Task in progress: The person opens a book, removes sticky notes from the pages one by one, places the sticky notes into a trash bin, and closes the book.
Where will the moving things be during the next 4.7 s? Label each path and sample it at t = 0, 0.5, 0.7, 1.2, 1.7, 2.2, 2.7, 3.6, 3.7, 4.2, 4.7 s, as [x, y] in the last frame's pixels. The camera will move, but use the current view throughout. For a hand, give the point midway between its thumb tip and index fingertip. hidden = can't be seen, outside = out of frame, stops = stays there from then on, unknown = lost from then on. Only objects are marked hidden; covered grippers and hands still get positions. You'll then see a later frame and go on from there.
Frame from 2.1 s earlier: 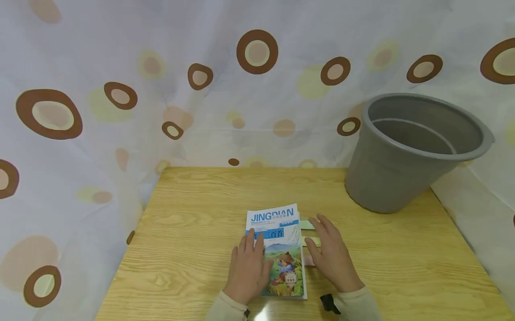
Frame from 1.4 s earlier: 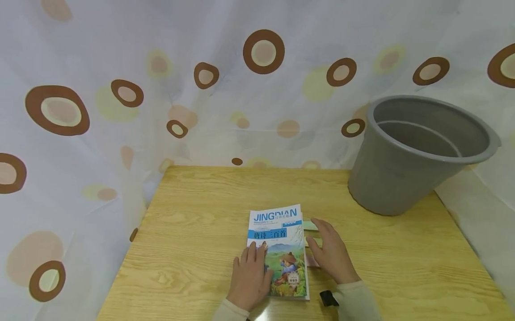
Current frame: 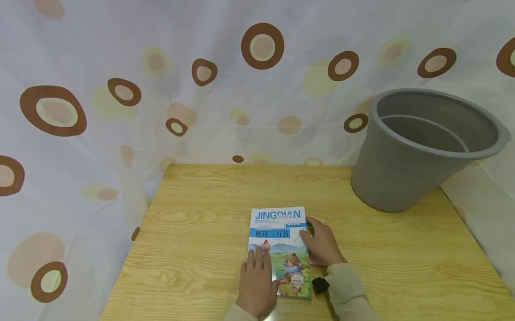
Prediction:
blue and white paperback book: [279, 251] [279, 251] [279, 250] [281, 251] [281, 249] [274, 250] [271, 249] [263, 251] stops
left hand: [278, 261] [278, 261] [278, 262] [280, 262] [276, 257] [252, 218] [261, 215] [272, 214] [274, 218] [266, 235] [266, 237]
right hand: [308, 221] [307, 219] [307, 219] [309, 220] [308, 217] [279, 233] [254, 256] [244, 274] [243, 274] [241, 282] [242, 284]

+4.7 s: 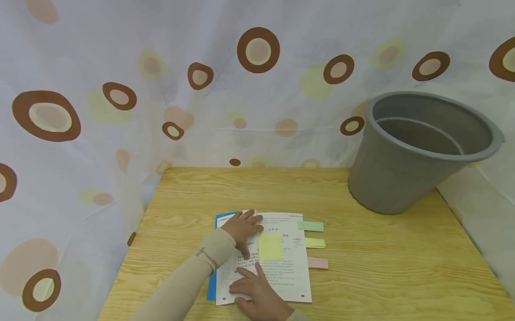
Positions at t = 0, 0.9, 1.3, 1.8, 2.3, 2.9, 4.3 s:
right hand: [239, 288] [260, 275] [256, 276] [254, 277] [255, 280] [256, 281] [303, 234]

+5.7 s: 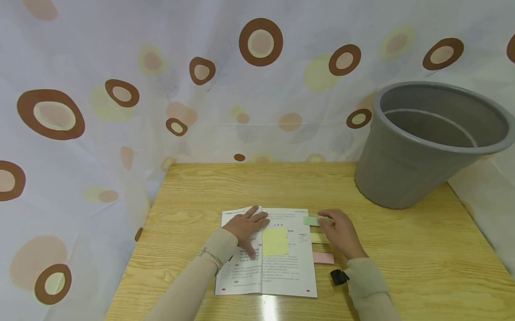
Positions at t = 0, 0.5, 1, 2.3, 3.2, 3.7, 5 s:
green sticky note strip: [315, 221] [314, 221] [313, 220] [314, 220] [312, 221] [311, 220] [357, 179]
right hand: [322, 213] [316, 216] [313, 217] [315, 218] [316, 217] [317, 216] [356, 179]

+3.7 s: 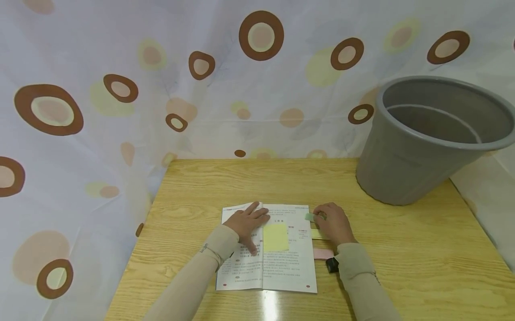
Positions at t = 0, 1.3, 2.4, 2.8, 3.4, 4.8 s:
green sticky note strip: [311, 217] [358, 176] [456, 114] [443, 122] [438, 124] hidden
right hand: [318, 213] [357, 176] [465, 112] [461, 120] [455, 122] [456, 127]

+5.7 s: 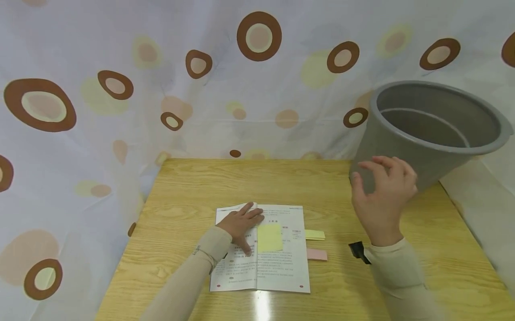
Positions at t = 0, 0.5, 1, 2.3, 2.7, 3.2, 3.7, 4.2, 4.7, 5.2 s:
right hand: [361, 168] [312, 199] [304, 207] [278, 232] [280, 231] [280, 231] [281, 233] [280, 235] [280, 231] [279, 229]

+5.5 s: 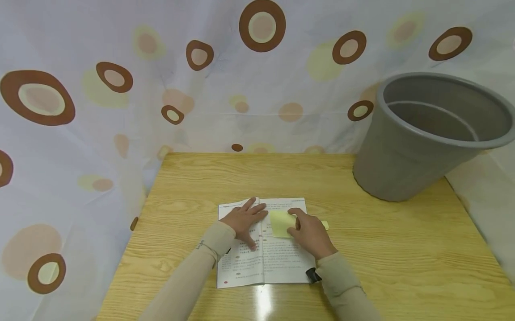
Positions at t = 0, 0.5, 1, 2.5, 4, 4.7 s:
square yellow sticky note: [282, 224] [282, 223] [292, 218] [425, 140] [459, 138] hidden
right hand: [292, 218] [294, 217] [302, 211] [435, 143] [460, 134] [463, 136]

